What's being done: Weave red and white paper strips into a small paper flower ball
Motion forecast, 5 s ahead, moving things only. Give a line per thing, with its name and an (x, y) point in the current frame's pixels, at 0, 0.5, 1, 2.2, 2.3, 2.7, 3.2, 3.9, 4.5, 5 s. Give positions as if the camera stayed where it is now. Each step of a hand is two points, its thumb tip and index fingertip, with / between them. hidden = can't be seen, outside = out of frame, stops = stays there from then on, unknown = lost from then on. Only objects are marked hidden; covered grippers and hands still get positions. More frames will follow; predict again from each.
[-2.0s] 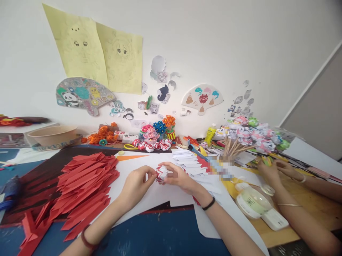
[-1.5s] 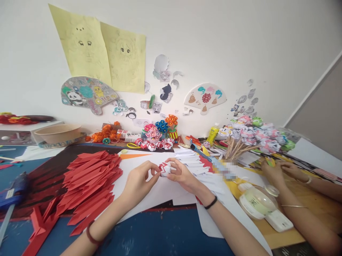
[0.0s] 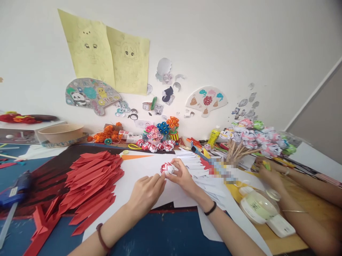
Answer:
left hand: (164, 182)/(166, 176) (163, 173)/(162, 175) (163, 175)/(161, 179) (165, 181)/(163, 183) (165, 182)/(164, 183) (165, 180)/(166, 179) (161, 176)/(162, 175) (163, 179)/(161, 181) (161, 181)/(163, 182) (166, 184)/(166, 183)
right hand: (167, 175)/(173, 165) (169, 178)/(171, 166) (169, 180)/(170, 167) (169, 178)/(162, 167) (169, 179)/(162, 168) (169, 178)/(164, 165) (168, 180)/(164, 163) (167, 183)/(162, 166) (167, 182)/(162, 166) (168, 180)/(164, 164)

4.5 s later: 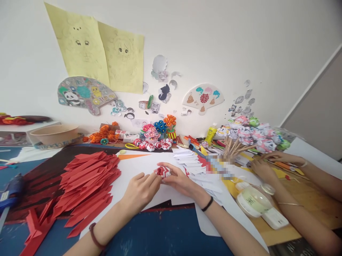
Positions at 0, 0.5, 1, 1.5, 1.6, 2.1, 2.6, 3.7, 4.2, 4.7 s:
left hand: (158, 180)/(160, 180) (163, 183)/(163, 182) (160, 177)/(161, 180) (160, 180)/(163, 184) (160, 180)/(162, 184) (160, 179)/(162, 182) (160, 180)/(162, 183) (161, 180)/(163, 186) stops
right hand: (163, 180)/(159, 164) (165, 178)/(161, 163) (164, 183)/(158, 165) (164, 185)/(158, 167) stops

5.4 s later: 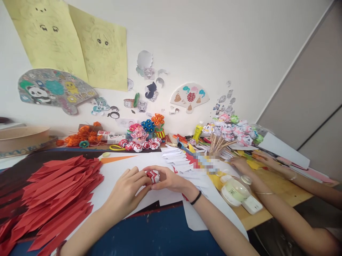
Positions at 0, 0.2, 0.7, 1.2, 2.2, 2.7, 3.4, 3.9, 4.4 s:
left hand: (150, 185)/(151, 186) (151, 185)/(150, 187) (150, 186)/(150, 189) (149, 182)/(150, 183) (145, 180)/(145, 182) stops

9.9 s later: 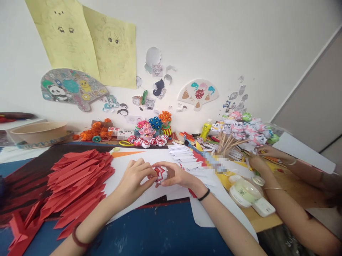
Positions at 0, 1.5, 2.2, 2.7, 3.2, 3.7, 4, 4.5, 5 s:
left hand: (157, 177)/(155, 180) (151, 173)/(151, 176) (151, 171)/(151, 173) (151, 172)/(151, 174) (152, 173)/(153, 174) (153, 176)/(153, 180) (151, 178)/(153, 180) (154, 176)/(154, 177) (155, 179)/(154, 181)

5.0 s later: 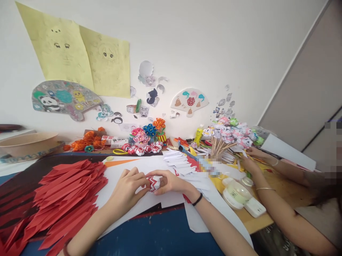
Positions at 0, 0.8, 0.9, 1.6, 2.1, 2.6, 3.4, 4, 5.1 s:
red and white woven paper ball: (154, 183) (154, 184) (154, 184) (155, 177) (156, 176) (155, 178) (153, 175) (154, 173) (153, 176)
left hand: (149, 186)/(148, 188) (149, 186)/(149, 190) (149, 186)/(148, 190) (149, 183)/(152, 182) (149, 183)/(152, 182) (148, 184)/(150, 184) (146, 179)/(146, 181) (148, 180)/(150, 182) (147, 184)/(148, 185)
right hand: (155, 197)/(146, 175) (156, 196)/(146, 176) (156, 195)/(146, 175) (155, 190)/(151, 167) (153, 190)/(151, 166) (153, 192)/(150, 168) (150, 186)/(150, 167) (153, 184)/(152, 164) (152, 189)/(150, 167)

